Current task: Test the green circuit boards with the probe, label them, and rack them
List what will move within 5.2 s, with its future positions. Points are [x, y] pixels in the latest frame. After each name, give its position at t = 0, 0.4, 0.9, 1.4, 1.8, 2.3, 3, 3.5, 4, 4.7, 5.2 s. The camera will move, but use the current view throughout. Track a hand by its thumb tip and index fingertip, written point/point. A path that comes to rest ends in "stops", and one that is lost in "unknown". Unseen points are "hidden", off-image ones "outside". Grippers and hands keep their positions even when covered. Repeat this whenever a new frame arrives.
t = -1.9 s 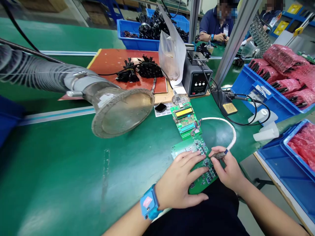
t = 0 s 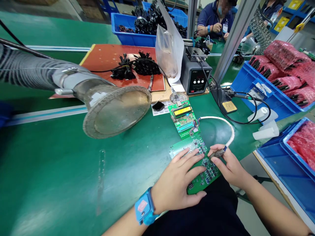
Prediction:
test probe with white cable: [219, 153] [218, 153] [219, 154] [219, 153] [227, 146] [222, 144] [226, 141] [208, 129] [203, 131] stops
green circuit board: [195, 163] [195, 163] [195, 163] [197, 162] [179, 162] [130, 172] stops
green circuit board: hidden hidden hidden hidden [204, 165] [204, 165] [197, 160] [194, 160] stops
left hand: [203, 193]/[207, 172] [201, 194]/[203, 152] [202, 200]/[195, 146] [200, 196]/[193, 145] [177, 191]/[174, 140] [196, 190]/[183, 138] [206, 184]/[190, 154] [194, 181]/[185, 151] [200, 176]/[202, 162] [203, 181]/[205, 170] [203, 178]/[205, 175]
right hand: [214, 159]/[210, 151] [213, 159]/[210, 150] [213, 159]/[210, 151] [213, 159]/[210, 150] [223, 148]/[224, 138] [218, 145]/[219, 138] [223, 140]/[224, 134] [203, 134]/[203, 119] [199, 134]/[198, 120] stops

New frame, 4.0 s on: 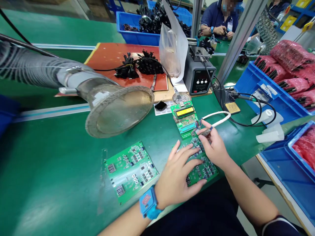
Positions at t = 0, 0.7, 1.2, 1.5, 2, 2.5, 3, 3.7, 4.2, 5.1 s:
left hand: [202, 179]/[203, 165] [205, 184]/[206, 173] [205, 181]/[207, 178] [208, 188]/[198, 157] [208, 186]/[198, 154] [208, 186]/[195, 148] [206, 182]/[198, 152] [203, 178]/[198, 149] [197, 172]/[194, 147] [190, 169]/[189, 146]
right hand: [201, 136]/[200, 122] [201, 137]/[202, 122] [201, 137]/[201, 122] [201, 138]/[201, 123] [201, 137]/[201, 125] [202, 137]/[202, 124] [202, 137]/[201, 125] [201, 137]/[201, 126] [201, 137]/[200, 122] [199, 136]/[197, 128]

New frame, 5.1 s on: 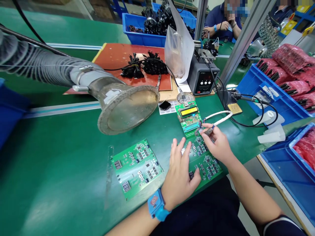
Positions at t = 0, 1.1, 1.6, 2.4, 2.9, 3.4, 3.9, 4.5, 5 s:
test probe with white cable: [209, 131] [209, 131] [208, 131] [223, 140] [222, 150] [218, 150] [219, 152] stops
left hand: [194, 167]/[194, 144] [194, 166]/[195, 146] [194, 166]/[197, 147] [194, 166]/[198, 149] [194, 166]/[197, 148] [193, 166]/[197, 148] [193, 166]/[197, 148] [194, 165]/[196, 147] [192, 162]/[193, 146]
right hand: [203, 135]/[201, 127] [203, 135]/[202, 128] [203, 135]/[202, 128] [215, 144]/[215, 129] [216, 154]/[214, 141] [213, 155]/[210, 147] [214, 156]/[211, 146] stops

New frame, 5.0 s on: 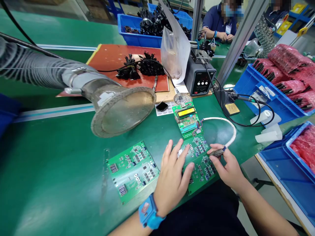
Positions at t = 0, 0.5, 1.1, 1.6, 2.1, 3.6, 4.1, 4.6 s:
test probe with white cable: [218, 153] [219, 152] [212, 132] [207, 133] [208, 135] stops
green circuit board: [196, 163] [196, 162] [136, 173] [130, 175] hidden [135, 169] stops
left hand: [190, 164]/[191, 147] [184, 155]/[180, 140] [133, 155]/[126, 141] [127, 163]/[112, 151] unknown
right hand: [212, 158]/[210, 147] [212, 157]/[210, 147] [206, 136]/[205, 126] [203, 137]/[200, 127] [204, 138]/[202, 129] [202, 139]/[200, 132] stops

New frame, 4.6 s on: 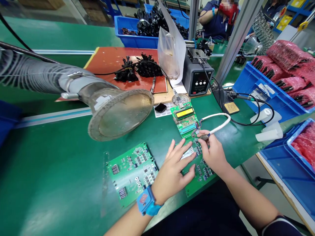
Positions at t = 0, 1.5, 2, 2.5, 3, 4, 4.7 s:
test probe with white cable: [205, 137] [218, 154] [218, 154] [217, 155] [217, 155] [226, 146] [221, 148]
green circuit board: [195, 166] [195, 166] [195, 166] [195, 166] [196, 164] [135, 174] [131, 175]
left hand: [191, 165]/[198, 156] [204, 190]/[207, 178] [201, 182]/[200, 163] [184, 158]/[178, 143] [184, 157]/[180, 143] [125, 163]/[117, 155] unknown
right hand: [201, 140]/[198, 133] [213, 159]/[210, 156] [212, 160]/[210, 156] [211, 160]/[210, 157] [211, 160]/[210, 157] [223, 147]/[224, 143] [216, 150]/[216, 147]

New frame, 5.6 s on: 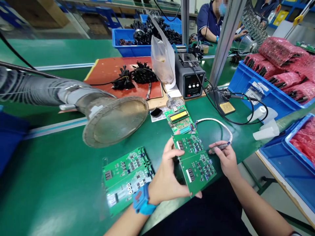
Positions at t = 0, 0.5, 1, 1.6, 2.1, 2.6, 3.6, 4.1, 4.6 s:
test probe with white cable: [220, 147] [207, 136] [200, 136] [199, 137] [200, 136] [198, 137] [200, 137] [209, 140] [214, 154]
green circuit board: [194, 162] [192, 167] stops
left hand: [199, 195]/[183, 151] [196, 196]/[188, 158] [202, 185]/[195, 157] [200, 184]/[196, 159] [200, 182]/[200, 178] [196, 181]/[201, 182] [197, 182]/[203, 182] [199, 190]/[203, 182] [199, 187]/[204, 180]
right hand: [216, 148]/[216, 145] [202, 140]/[201, 134] [196, 140]/[193, 135] [194, 141]/[193, 140] [195, 142]/[193, 140] [194, 142]/[191, 140] [195, 142]/[193, 140] [202, 146]/[200, 141] [207, 159]/[205, 155]

